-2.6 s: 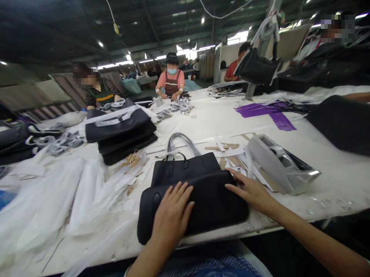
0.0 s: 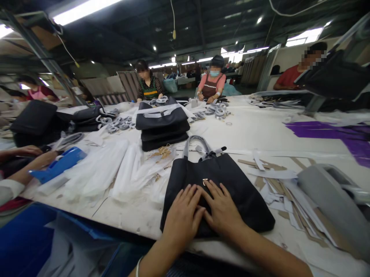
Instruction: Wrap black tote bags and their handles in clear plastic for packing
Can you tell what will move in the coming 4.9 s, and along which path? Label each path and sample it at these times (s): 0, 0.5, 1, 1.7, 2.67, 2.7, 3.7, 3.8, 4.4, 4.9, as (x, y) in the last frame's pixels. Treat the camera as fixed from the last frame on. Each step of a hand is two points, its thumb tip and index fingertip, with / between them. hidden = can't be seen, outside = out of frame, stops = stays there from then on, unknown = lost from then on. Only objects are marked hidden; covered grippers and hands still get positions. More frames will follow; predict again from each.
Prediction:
black tote bag with gold clasp: (213, 192) (210, 190) (207, 171) (208, 166) (209, 181) (209, 181) (205, 164) (206, 165) (203, 161) (203, 175)
left hand: (204, 214)/(205, 196) (198, 209)/(200, 189) (194, 179)/(196, 182) (199, 163)/(201, 163) (205, 158)/(207, 156) (203, 158)/(205, 156) (204, 151)/(202, 152) (202, 159)/(197, 161) (203, 154)/(198, 158) (194, 167)/(201, 162)
right hand: (202, 207)/(198, 187) (213, 204)/(202, 188) (211, 158)/(207, 159) (204, 154)/(200, 155) (211, 161)/(214, 164) (211, 161)/(214, 164) (202, 130)/(200, 132) (201, 128)/(199, 132) (198, 126)/(197, 131) (208, 183)/(197, 174)

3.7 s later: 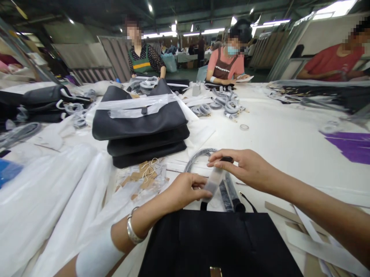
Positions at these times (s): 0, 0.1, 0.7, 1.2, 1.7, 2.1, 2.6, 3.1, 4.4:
black tote bag with gold clasp: (219, 245) (219, 244) (217, 253) outside outside outside outside outside outside
left hand: (214, 198)/(209, 195) (208, 207)/(200, 208) (213, 206)/(202, 212) (194, 232)/(208, 218) outside/(207, 276) outside/(206, 267) outside outside outside
right hand: (216, 162)/(210, 162) (214, 159)/(209, 162) (212, 162)/(206, 166) outside outside outside outside outside outside

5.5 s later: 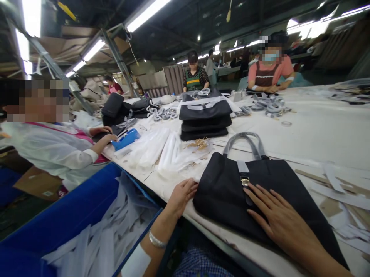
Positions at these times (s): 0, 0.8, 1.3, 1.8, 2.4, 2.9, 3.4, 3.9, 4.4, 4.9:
long translucent plastic strip: hidden (193, 175) (173, 171) (219, 175) (224, 189) (224, 189) (223, 189) (224, 189) (225, 190) (227, 190)
left hand: (193, 179)/(195, 182) (191, 172)/(193, 172) (170, 166)/(171, 166) (232, 186)/(232, 179) (250, 205)/(258, 198) (250, 205)/(255, 199) (250, 205)/(255, 198) (248, 203)/(255, 197) (247, 204)/(251, 195) (248, 203)/(252, 195)
right hand: (249, 213)/(244, 190) (248, 214)/(242, 193) (249, 214)/(243, 193) (252, 212)/(242, 193) (352, 230)/(342, 229) (361, 210)/(364, 211) (337, 227)/(320, 217) (368, 235)/(365, 213) outside unknown

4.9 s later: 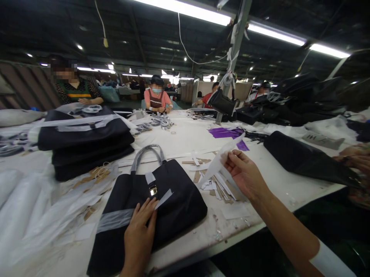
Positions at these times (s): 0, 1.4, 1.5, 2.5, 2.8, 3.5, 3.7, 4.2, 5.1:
long translucent plastic strip: (128, 216) (148, 208) (146, 208) (142, 204) (140, 207) (156, 202) (155, 204) (155, 206) (157, 203)
left hand: (156, 210)/(159, 200) (134, 209)/(130, 202) (135, 209)/(127, 201) (135, 209)/(124, 199) (119, 206)/(121, 215) (104, 222)/(105, 228) (108, 220)/(106, 227) outside/(20, 225) (114, 198)/(119, 205)
right hand: (229, 153)/(234, 154) (162, 201)/(161, 202) (154, 203)/(154, 205) (141, 200)/(143, 202) (143, 200)/(143, 202) (143, 222)/(133, 219) (151, 237)/(145, 211) (152, 240)/(142, 216) (135, 218)/(128, 208)

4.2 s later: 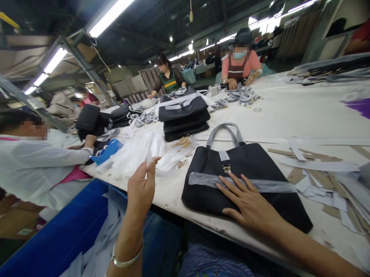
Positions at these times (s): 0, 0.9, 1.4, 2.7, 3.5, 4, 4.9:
long translucent plastic strip: (231, 184) (235, 183) (238, 181) (234, 178) (226, 180) (226, 180) (222, 180)
left hand: (154, 163)/(159, 159) (202, 163)/(203, 170) (226, 171)/(225, 180) (219, 181)/(223, 179) (228, 185)/(233, 179) (235, 189)/(240, 184) (240, 195)/(247, 184)
right hand: (223, 209)/(216, 185) (212, 184)/(206, 175) (212, 183)/(206, 169) (217, 178)/(215, 171) (261, 202)/(252, 183) (236, 217)/(233, 192) (258, 196)/(247, 188)

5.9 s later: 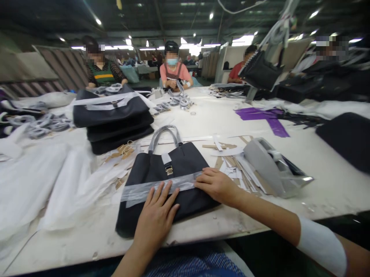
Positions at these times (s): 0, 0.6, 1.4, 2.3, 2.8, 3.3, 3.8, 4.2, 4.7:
piece of clear tape: hidden (283, 164) (352, 196) (272, 202) (184, 183) (186, 182) hidden hidden hidden
right hand: (202, 186)/(195, 186) (282, 157)/(283, 167) (351, 185)/(343, 190) (288, 206)/(274, 203) (184, 183)/(191, 185) (186, 181)/(194, 177) (206, 171)/(218, 172) (184, 209)/(179, 181) (194, 200)/(189, 175)

